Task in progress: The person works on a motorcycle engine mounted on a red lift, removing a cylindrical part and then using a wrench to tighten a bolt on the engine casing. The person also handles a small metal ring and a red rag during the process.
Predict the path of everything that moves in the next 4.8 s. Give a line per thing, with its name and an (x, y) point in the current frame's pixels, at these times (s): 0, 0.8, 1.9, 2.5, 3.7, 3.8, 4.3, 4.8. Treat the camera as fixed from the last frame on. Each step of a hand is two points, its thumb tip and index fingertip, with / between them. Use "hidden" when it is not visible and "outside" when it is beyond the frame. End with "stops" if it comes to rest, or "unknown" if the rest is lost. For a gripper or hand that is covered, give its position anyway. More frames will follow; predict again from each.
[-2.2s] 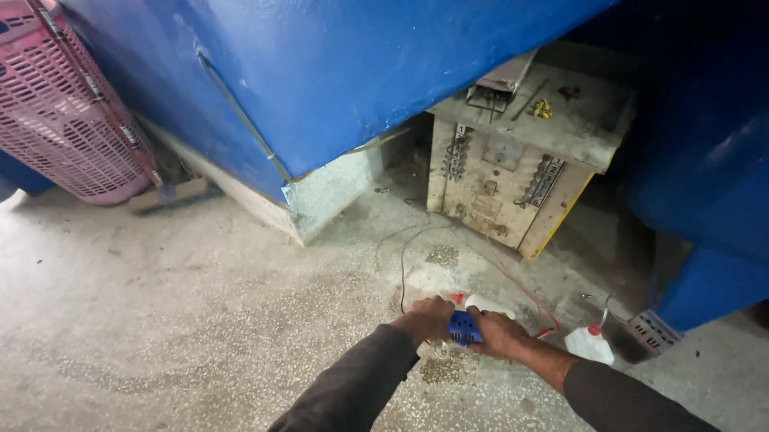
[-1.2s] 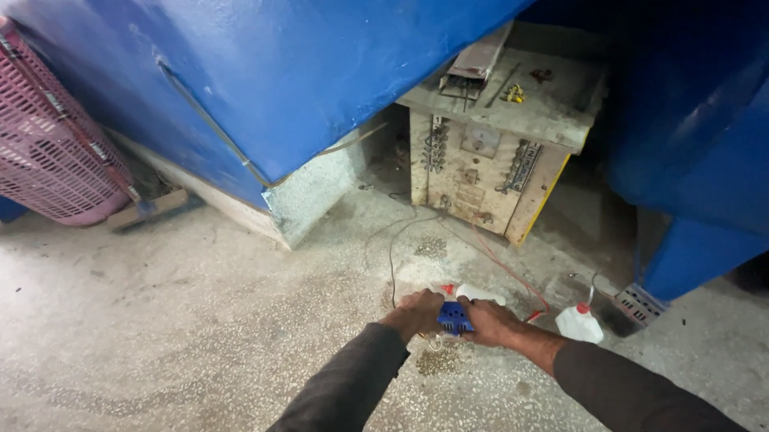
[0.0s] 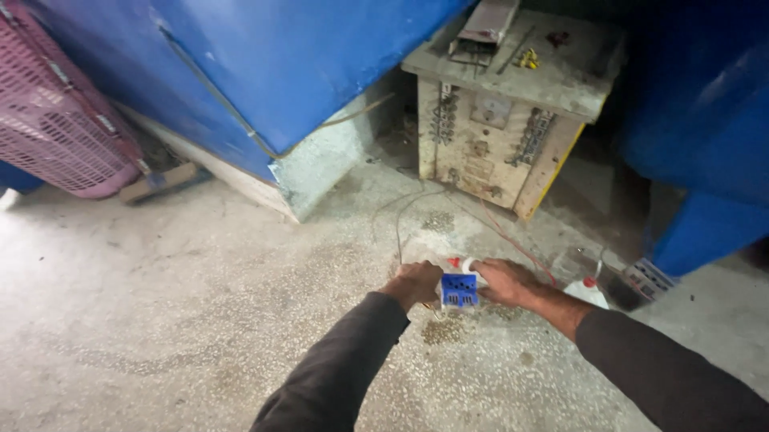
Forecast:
right hand: (477, 289)/(473, 272) (471, 304)/(465, 275) (474, 303)/(466, 274) (474, 304)/(465, 273) (474, 304)/(465, 275) (475, 305)/(466, 275) (474, 304)/(466, 274) (482, 292)/(475, 267)

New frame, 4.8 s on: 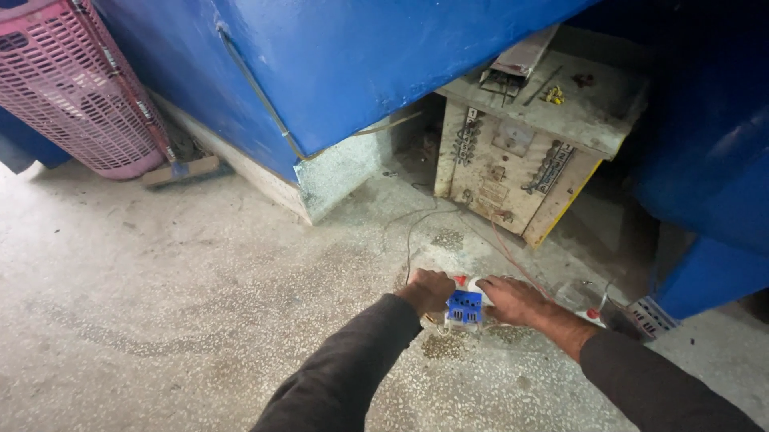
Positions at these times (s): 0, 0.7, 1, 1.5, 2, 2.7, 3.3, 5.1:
left hand: (446, 307)/(443, 294) (438, 304)/(439, 292) (440, 307)/(444, 290) (444, 293)/(447, 286) (449, 270)/(455, 266) (367, 278)/(362, 263) unknown
right hand: (483, 309)/(478, 285) (500, 308)/(491, 288) (501, 310)/(492, 290) (489, 293)/(484, 286) (459, 290)/(455, 285) (484, 316)/(483, 309) (322, 394)/(321, 382) unknown

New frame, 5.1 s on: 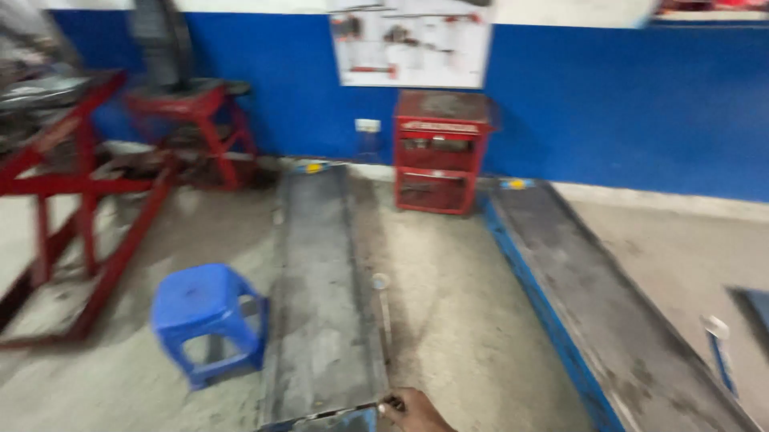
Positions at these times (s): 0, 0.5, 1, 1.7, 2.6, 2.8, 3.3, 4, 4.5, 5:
right hand: (380, 405)/(379, 410) outside (61, 388)/(65, 392) (7, 226)/(9, 230) (63, 89)/(64, 91) (64, 75)/(66, 78) (71, 50)/(73, 52) (44, 34)/(44, 37) (18, 45)/(16, 47) outside

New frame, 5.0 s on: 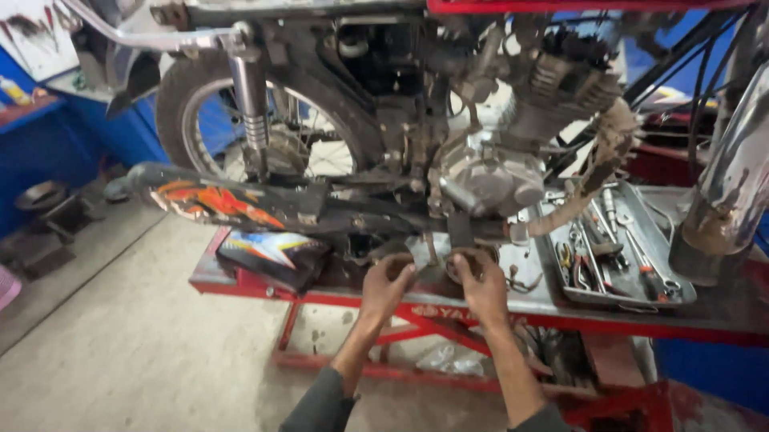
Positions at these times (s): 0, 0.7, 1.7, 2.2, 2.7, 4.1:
dark cylindrical foam air filter: (389, 256) (389, 256) (389, 256) (389, 256) (389, 256) (396, 283)
left hand: (414, 266)/(413, 257) (397, 257)/(398, 251) (413, 253)/(412, 246) (410, 254)/(409, 250) (397, 270)/(396, 263) (376, 275)/(370, 264)
right hand: (458, 255)/(458, 253) (434, 254)/(433, 250) (442, 254)/(439, 250) (437, 261)/(435, 255) (436, 271)/(437, 264) (402, 272)/(413, 276)

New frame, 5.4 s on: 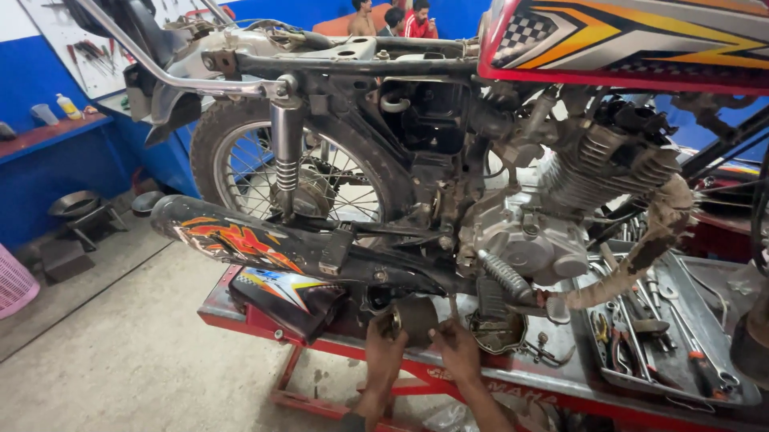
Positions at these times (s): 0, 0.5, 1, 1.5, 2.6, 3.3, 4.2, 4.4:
dark cylindrical foam air filter: (415, 322) (409, 322) (415, 319) (420, 332) (406, 320) (398, 334) (401, 337) (407, 337)
left hand: (410, 327)/(393, 313) (406, 335)/(388, 314) (414, 329)/(394, 306) (414, 353)/(404, 313) (396, 313)/(388, 325) (378, 315)/(387, 334) (389, 321)/(380, 313) (383, 321)/(383, 321)
right hand: (431, 331)/(435, 337) (430, 329)/(434, 332) (432, 318)/(441, 311) (435, 312)/(447, 310) (417, 333)/(433, 327) (413, 354)/(428, 336) (415, 334)/(427, 324) (431, 323)/(443, 320)

